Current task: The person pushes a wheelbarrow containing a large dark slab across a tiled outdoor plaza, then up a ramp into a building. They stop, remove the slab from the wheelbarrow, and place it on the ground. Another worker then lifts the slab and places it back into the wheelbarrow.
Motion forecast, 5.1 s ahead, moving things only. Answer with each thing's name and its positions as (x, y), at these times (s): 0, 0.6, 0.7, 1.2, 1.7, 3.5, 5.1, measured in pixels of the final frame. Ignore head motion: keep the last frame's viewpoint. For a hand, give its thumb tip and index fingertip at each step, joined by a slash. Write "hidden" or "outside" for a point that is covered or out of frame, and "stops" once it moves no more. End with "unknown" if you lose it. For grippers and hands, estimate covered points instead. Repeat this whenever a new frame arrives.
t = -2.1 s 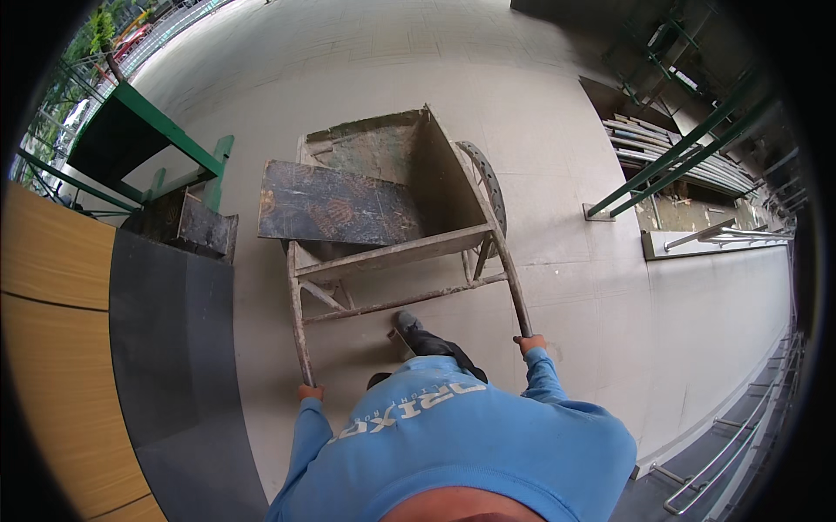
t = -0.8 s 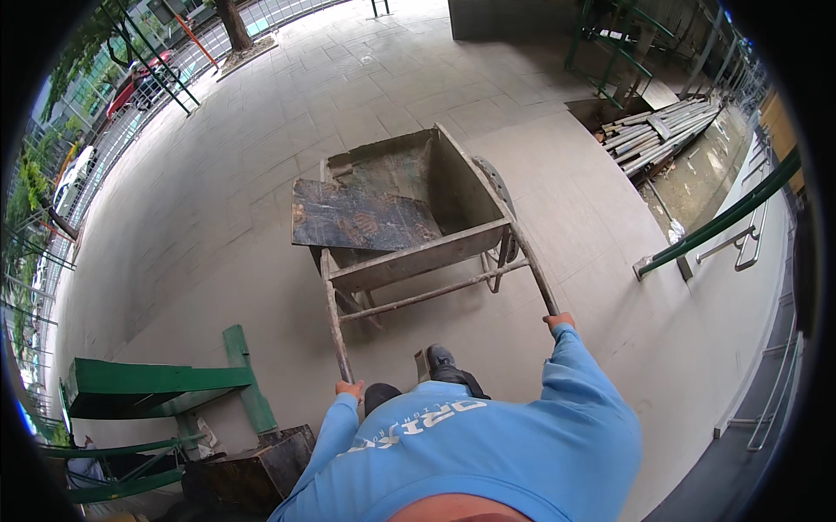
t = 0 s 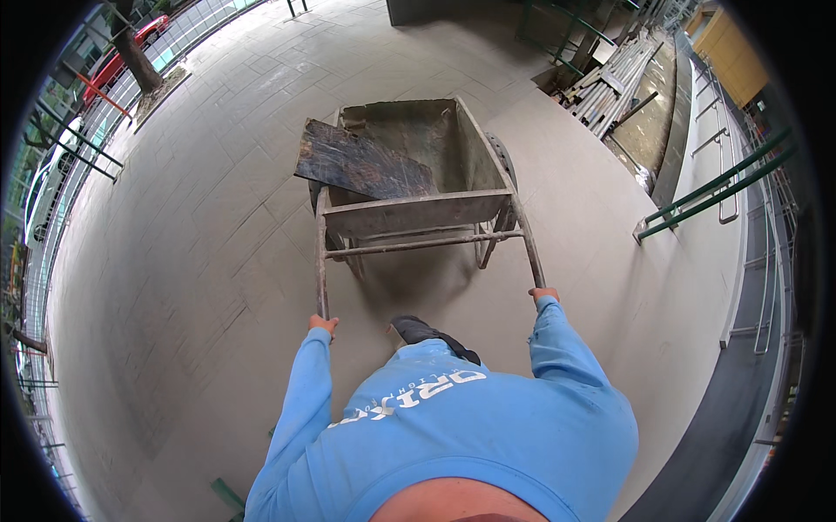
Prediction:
metal two-wheeled wheelbarrow: (415, 170) (462, 120) (448, 97) (468, 37) (471, 15) (515, 23) (507, 43)
left hand: (335, 319)/(325, 323) (391, 224)/(381, 227) (385, 194)/(375, 197) (427, 93)/(416, 95) (413, 47)/(401, 49) outside (441, 14)/(440, 16)
right hand: (531, 292)/(539, 296) (538, 229)/(543, 236) (525, 196)/(532, 202) (539, 109)/(544, 115) (525, 72)/(531, 79) (448, 40)/(447, 46) (460, 54)/(460, 61)

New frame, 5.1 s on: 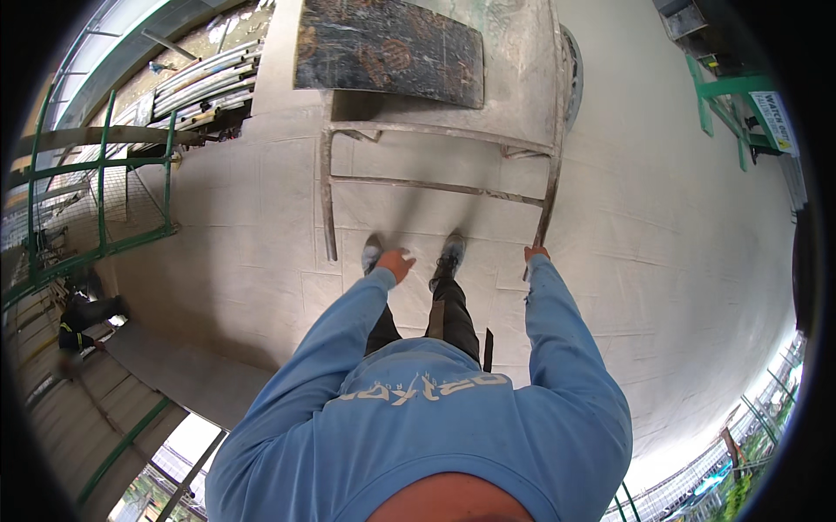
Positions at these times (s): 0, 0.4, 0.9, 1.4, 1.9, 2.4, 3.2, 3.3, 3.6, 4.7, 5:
metal two-wheeled wheelbarrow: (451, 85) (437, 66) stops
dark plywood board with orange print: (389, 52) (389, 52) (389, 52) (247, 29) outside outside outside outside outside (187, 51) (187, 51)
left hand: (413, 258)/(404, 250) (284, 286)/(283, 277) (158, 305)/(161, 308) (163, 99)/(172, 99) outside outside outside outside outside (184, 89)/(191, 86) (133, 203)/(139, 202)
right hand: (527, 246)/(537, 250) (393, 268)/(412, 264) (189, 228)/(207, 221) (251, 82)/(261, 95) (315, 38)/(312, 63) (275, 1)/(267, 29) outside outside outside (132, 180)/(135, 185) (107, 232)/(109, 228)

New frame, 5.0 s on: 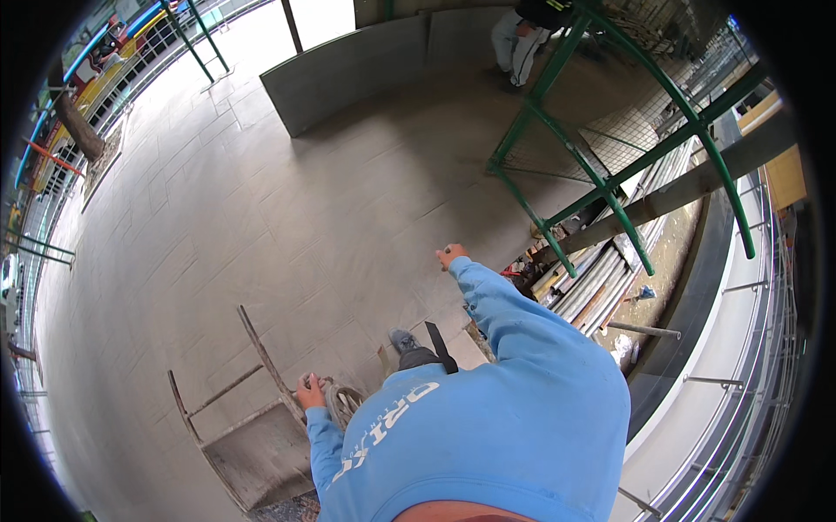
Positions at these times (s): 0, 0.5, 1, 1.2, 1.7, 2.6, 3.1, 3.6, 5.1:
left hand: (314, 378)/(313, 377) (315, 393)/(309, 395) (318, 397)/(314, 400) (325, 382)/(320, 384) (289, 290)/(288, 294) (269, 334)/(272, 340) (187, 205)/(187, 211) (146, 200)/(147, 204) (99, 219)/(102, 217)
right hand: (437, 256)/(445, 259) (450, 357)/(460, 355) (402, 268)/(408, 268) (423, 274)/(431, 274) (486, 243)/(492, 250) (326, 208)/(336, 208) (293, 133)/(303, 135) (208, 156)/(220, 157) (100, 315)/(102, 320)

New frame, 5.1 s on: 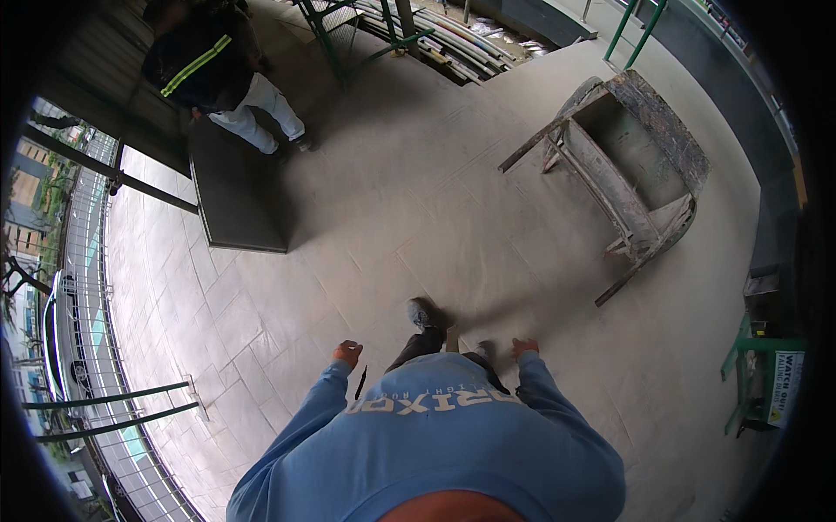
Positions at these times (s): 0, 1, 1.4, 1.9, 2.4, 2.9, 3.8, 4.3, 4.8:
left hand: (362, 346)/(358, 346) (348, 483)/(346, 480) outside/(335, 519) outside outside (311, 509)/(310, 508) outside outside outside
right hand: (516, 339)/(519, 341) (464, 508)/(471, 505) outside outside outside outside outside outside outside

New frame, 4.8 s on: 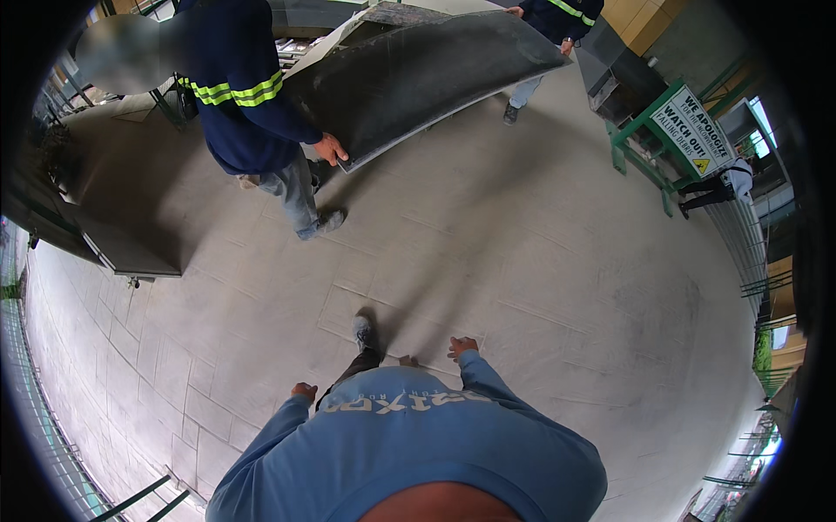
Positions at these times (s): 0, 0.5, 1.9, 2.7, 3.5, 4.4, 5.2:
left hand: (319, 383)/(313, 387) (318, 281)/(316, 284) (327, 229)/(321, 237) (343, 211)/(338, 217) (336, 191)/(335, 197) (344, 199)/(341, 204) (350, 191)/(347, 197)
right hand: (452, 337)/(455, 342) (443, 280)/(447, 287) (450, 196)/(457, 205) (454, 181)/(463, 187) (440, 175)/(446, 182) (454, 185)/(458, 192) (464, 184)/(469, 192)

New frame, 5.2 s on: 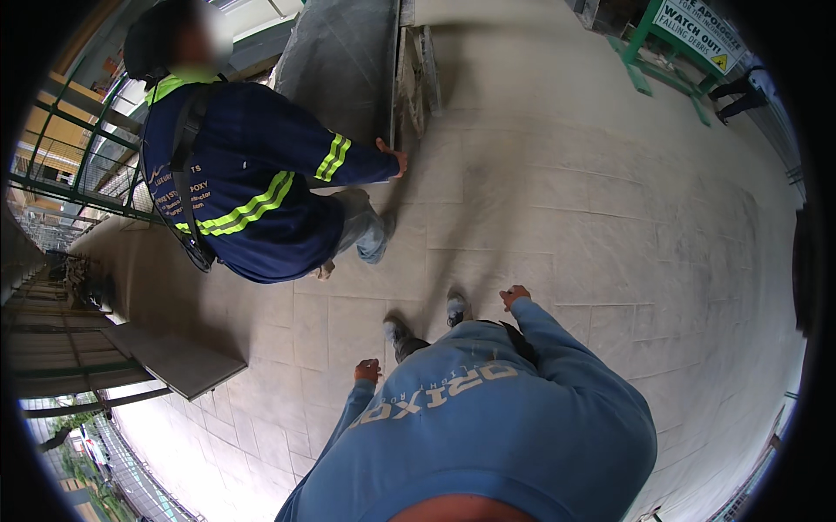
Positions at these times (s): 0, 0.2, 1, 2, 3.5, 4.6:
left hand: (377, 359)/(375, 360) (382, 358)/(380, 359) (378, 357)/(376, 358) (375, 359)/(373, 358) (378, 364)/(376, 365) (281, 188)/(287, 195)
right hand: (501, 292)/(507, 297) (501, 290)/(508, 295) (501, 289)/(507, 295) (496, 290)/(504, 295) (489, 298)/(498, 299) (439, 145)/(444, 153)

